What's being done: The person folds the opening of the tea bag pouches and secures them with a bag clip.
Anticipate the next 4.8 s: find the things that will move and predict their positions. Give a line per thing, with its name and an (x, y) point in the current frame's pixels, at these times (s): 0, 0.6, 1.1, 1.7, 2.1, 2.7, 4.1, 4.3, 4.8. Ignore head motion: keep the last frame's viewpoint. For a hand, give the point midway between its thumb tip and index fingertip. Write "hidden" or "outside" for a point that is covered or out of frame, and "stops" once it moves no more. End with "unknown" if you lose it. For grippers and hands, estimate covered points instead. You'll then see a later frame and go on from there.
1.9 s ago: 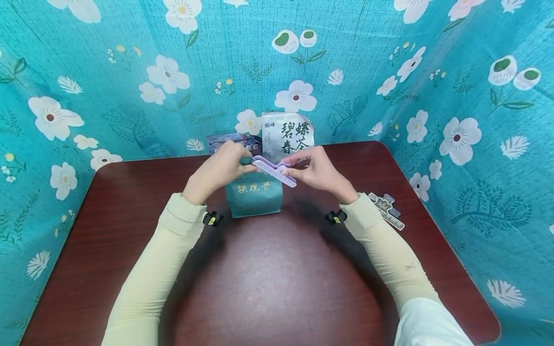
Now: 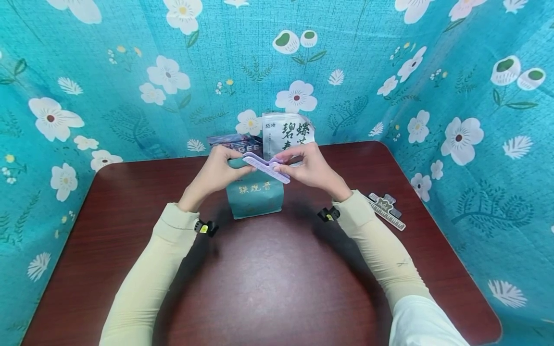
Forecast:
green tea pouch with gold lettering: (255, 189) (255, 189) (255, 189) (254, 189) (255, 189) (255, 189) (219, 192) (206, 195) (190, 197)
purple bag clip: (267, 168) (265, 167) (266, 166) (265, 167) (265, 164) (266, 164) (224, 164) (211, 166) (190, 168)
left hand: (258, 168) (258, 167) (259, 165) (251, 166) (244, 171) (230, 178) (192, 181) (181, 180) (163, 177)
right hand: (278, 164) (277, 163) (277, 163) (276, 165) (269, 170) (269, 169) (230, 169) (218, 171) (198, 173)

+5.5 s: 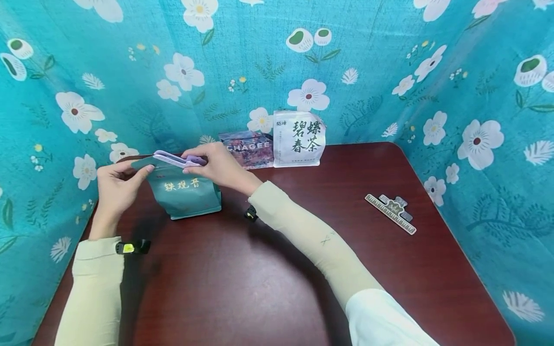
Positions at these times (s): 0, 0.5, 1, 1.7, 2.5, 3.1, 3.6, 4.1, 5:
green tea pouch with gold lettering: (184, 189) (172, 191) (172, 191) (175, 193) (167, 193) stops
purple bag clip: (177, 161) (166, 164) (167, 167) (167, 171) (174, 173) stops
left hand: (152, 165) (140, 166) (140, 171) (133, 158) (237, 142) (235, 136) stops
right hand: (185, 166) (173, 171) (175, 170) (186, 172) (250, 156) (258, 139) (259, 137) (260, 136) (262, 133)

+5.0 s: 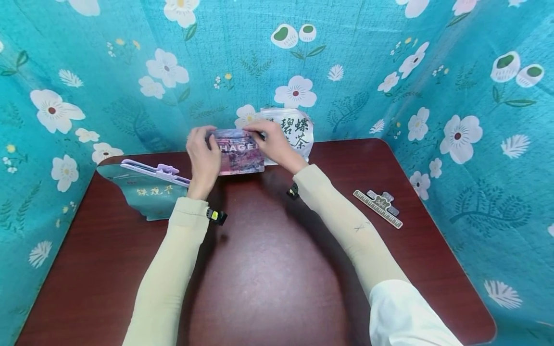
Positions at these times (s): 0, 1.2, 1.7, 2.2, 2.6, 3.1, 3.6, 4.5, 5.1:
pink and blue CHAGEE pouch: (238, 152) (253, 183) (253, 190) (253, 190) (254, 189) (256, 190) stops
left hand: (218, 131) (236, 164) (236, 175) (235, 176) (241, 175) (261, 172) (261, 173) (268, 173) (270, 175)
right hand: (249, 130) (271, 162) (273, 172) (273, 174) (276, 174) (273, 175) (274, 176) (279, 177) (280, 177)

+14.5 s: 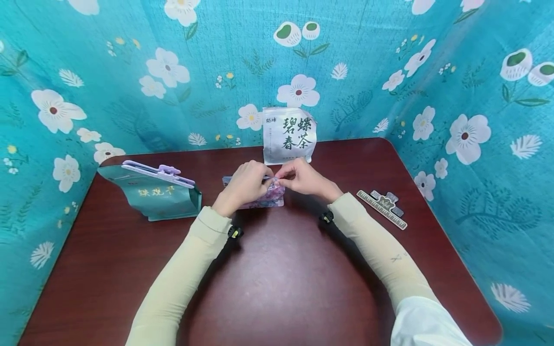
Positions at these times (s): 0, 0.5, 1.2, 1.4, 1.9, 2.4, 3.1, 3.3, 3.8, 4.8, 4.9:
right hand: (280, 182) (280, 183) (279, 183) (279, 183) (304, 179) (350, 183) (392, 193) (393, 199) (394, 201) (386, 181) (382, 179)

